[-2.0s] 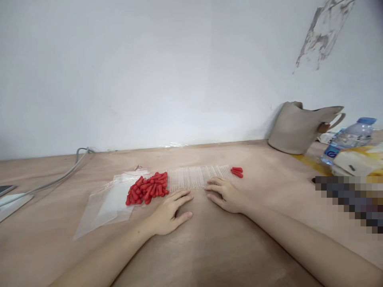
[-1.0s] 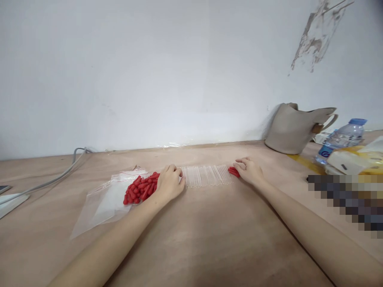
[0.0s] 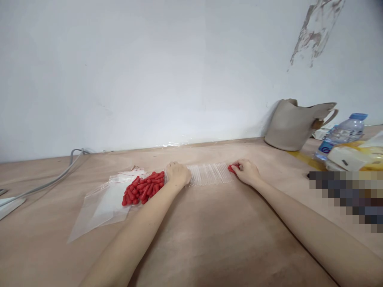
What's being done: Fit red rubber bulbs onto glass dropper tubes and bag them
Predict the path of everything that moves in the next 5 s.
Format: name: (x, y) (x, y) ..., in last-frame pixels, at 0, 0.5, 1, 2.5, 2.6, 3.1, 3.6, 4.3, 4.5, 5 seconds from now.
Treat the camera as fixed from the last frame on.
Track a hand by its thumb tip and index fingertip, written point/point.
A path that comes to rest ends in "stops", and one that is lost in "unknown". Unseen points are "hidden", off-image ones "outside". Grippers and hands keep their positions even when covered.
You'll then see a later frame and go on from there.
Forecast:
red rubber bulb: (236, 166) (234, 165) (217, 170) (207, 193) stops
clear glass dropper tube: hidden hidden (182, 187) (195, 195) stops
left hand: (187, 171)/(182, 172) (187, 171)/(183, 172) (185, 190)/(184, 195) (192, 197)/(194, 200) (192, 197)/(194, 200) (190, 198)/(195, 197) (192, 198)/(194, 199) (194, 199)/(197, 199) stops
right hand: (233, 166)/(232, 167) (234, 165)/(232, 165) (218, 172)/(213, 172) (206, 196)/(202, 197) (206, 196)/(203, 198) (205, 196)/(203, 197) (204, 198)/(202, 197) (202, 199)/(198, 198) (202, 199)/(200, 197) (204, 198)/(203, 196)

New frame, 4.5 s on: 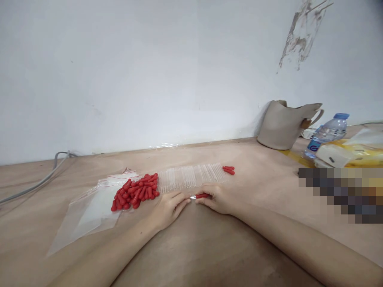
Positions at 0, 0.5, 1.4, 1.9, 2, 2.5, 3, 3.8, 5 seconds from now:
red rubber bulb: (202, 195) (203, 194) (203, 196) (212, 156) (218, 149) (220, 159) (219, 163) stops
red rubber bulb: (229, 167) (229, 167) (229, 167) (229, 167) (229, 167) (229, 167) (229, 167) (229, 167) (209, 173)
clear glass dropper tube: (191, 198) (191, 197) (190, 198) (209, 174) (222, 166) (226, 171) stops
left hand: (188, 201)/(191, 199) (186, 201)/(191, 198) (186, 202)/(191, 201) (185, 200)/(188, 187) (186, 202)/(190, 190) (188, 202)/(192, 199) (187, 202)/(192, 201) (181, 192)/(182, 193) (185, 172)/(184, 175)
right hand: (197, 201)/(194, 199) (199, 199)/(198, 197) (197, 201)/(198, 201) (209, 160)/(208, 158) (216, 153)/(215, 151) (218, 162)/(220, 158) (226, 166)/(231, 167) (225, 163)/(230, 166) (208, 175)/(205, 176)

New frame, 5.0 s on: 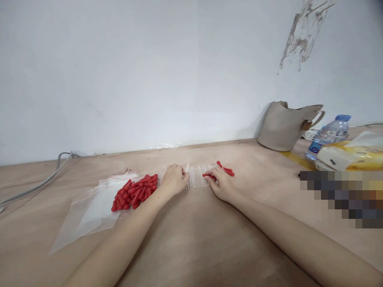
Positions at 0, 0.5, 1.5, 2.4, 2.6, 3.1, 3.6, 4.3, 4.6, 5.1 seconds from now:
red rubber bulb: (207, 175) (201, 188) (201, 195) (202, 192) (201, 191) (201, 194) (201, 195) (214, 165) (231, 154) (226, 162)
clear glass dropper tube: (187, 169) (188, 189) (192, 196) (190, 195) (190, 195) (190, 196) (189, 197) (200, 179) (233, 170) (227, 175)
left hand: (185, 174)/(183, 177) (182, 194)/(185, 193) (186, 199)/(193, 198) (182, 199)/(186, 196) (183, 199)/(187, 199) (184, 199)/(187, 201) (185, 199)/(187, 200) (186, 197)/(188, 190) (189, 199)/(193, 195) (189, 200)/(192, 199)
right hand: (207, 177)/(204, 177) (200, 191)/(194, 189) (200, 198)/(195, 198) (201, 195)/(197, 194) (200, 194)/(199, 195) (197, 196)/(198, 199) (197, 197)/(197, 200) (208, 169)/(211, 164) (226, 156)/(225, 155) (219, 162)/(220, 161)

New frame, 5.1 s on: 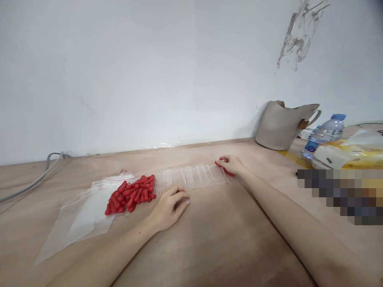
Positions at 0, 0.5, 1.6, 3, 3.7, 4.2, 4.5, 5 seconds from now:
red rubber bulb: (228, 170) (228, 170) (223, 150) (195, 199) stops
right hand: (217, 162)/(219, 161) (226, 168)/(225, 165) (222, 154)/(220, 150) (194, 202)/(189, 203) (194, 205)/(187, 204) (192, 203)/(187, 201) (195, 202)/(187, 198) (190, 205)/(187, 205)

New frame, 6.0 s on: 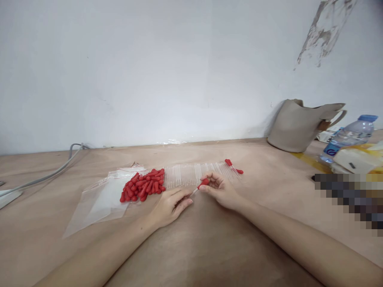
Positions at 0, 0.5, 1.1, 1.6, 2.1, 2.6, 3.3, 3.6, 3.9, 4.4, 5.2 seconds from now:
red rubber bulb: (204, 183) (236, 150) (233, 158) (234, 161) (232, 161) (237, 164) (237, 164) (237, 164) (237, 164) (241, 164) (236, 164)
red rubber bulb: (239, 171) (239, 171) (239, 171) (239, 171) (240, 169) (240, 166) (240, 161) (236, 156) (208, 177) (205, 197) (205, 197)
clear glass dropper tube: (193, 192) (239, 167) (236, 171) (237, 173) (240, 173) stops
left hand: (190, 200)/(196, 192) (190, 199)/(195, 196) (190, 200)/(195, 197) (189, 200)/(194, 198) (189, 200)/(194, 198) (190, 200)/(194, 198) (189, 200)/(194, 197) (186, 194)/(189, 193) (183, 176)/(181, 177) (198, 170)/(193, 173) (198, 170)/(194, 172)
right hand: (201, 188)/(200, 179) (232, 155)/(231, 153) (230, 161)/(232, 158) (241, 171)/(240, 168) (241, 172)/(235, 167) (243, 165)/(236, 162) (243, 161)/(240, 156) (238, 157)/(236, 153) (214, 177)/(210, 175) (238, 163)/(240, 160) (228, 167)/(228, 164)

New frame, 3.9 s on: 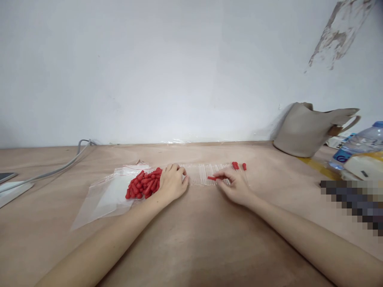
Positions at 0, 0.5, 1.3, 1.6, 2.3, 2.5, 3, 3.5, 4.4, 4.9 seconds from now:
red rubber bulb: (213, 178) (209, 198) (209, 198) (209, 198) (206, 192) (205, 193) (206, 195) (206, 195) (210, 192) (208, 198)
clear glass dropper tube: hidden hidden hidden (200, 165) (195, 194) (194, 194) (196, 195) (197, 196) (197, 195) (197, 199)
left hand: (187, 175)/(185, 176) (203, 170)/(197, 173) (202, 170)/(198, 172) (199, 167)/(197, 172) (186, 196)/(192, 196) (186, 196)/(192, 196) (187, 199)/(195, 196) (184, 199)/(197, 194) (189, 199)/(196, 193) (190, 202)/(198, 198)
right hand: (219, 178)/(215, 176) (243, 166)/(245, 162) (233, 168)/(233, 166) (207, 208)/(204, 200) (207, 195)/(202, 197) (207, 197)/(202, 199) (205, 198)/(203, 202) (206, 197)/(204, 202) (207, 197)/(204, 196) (205, 202)/(202, 202)

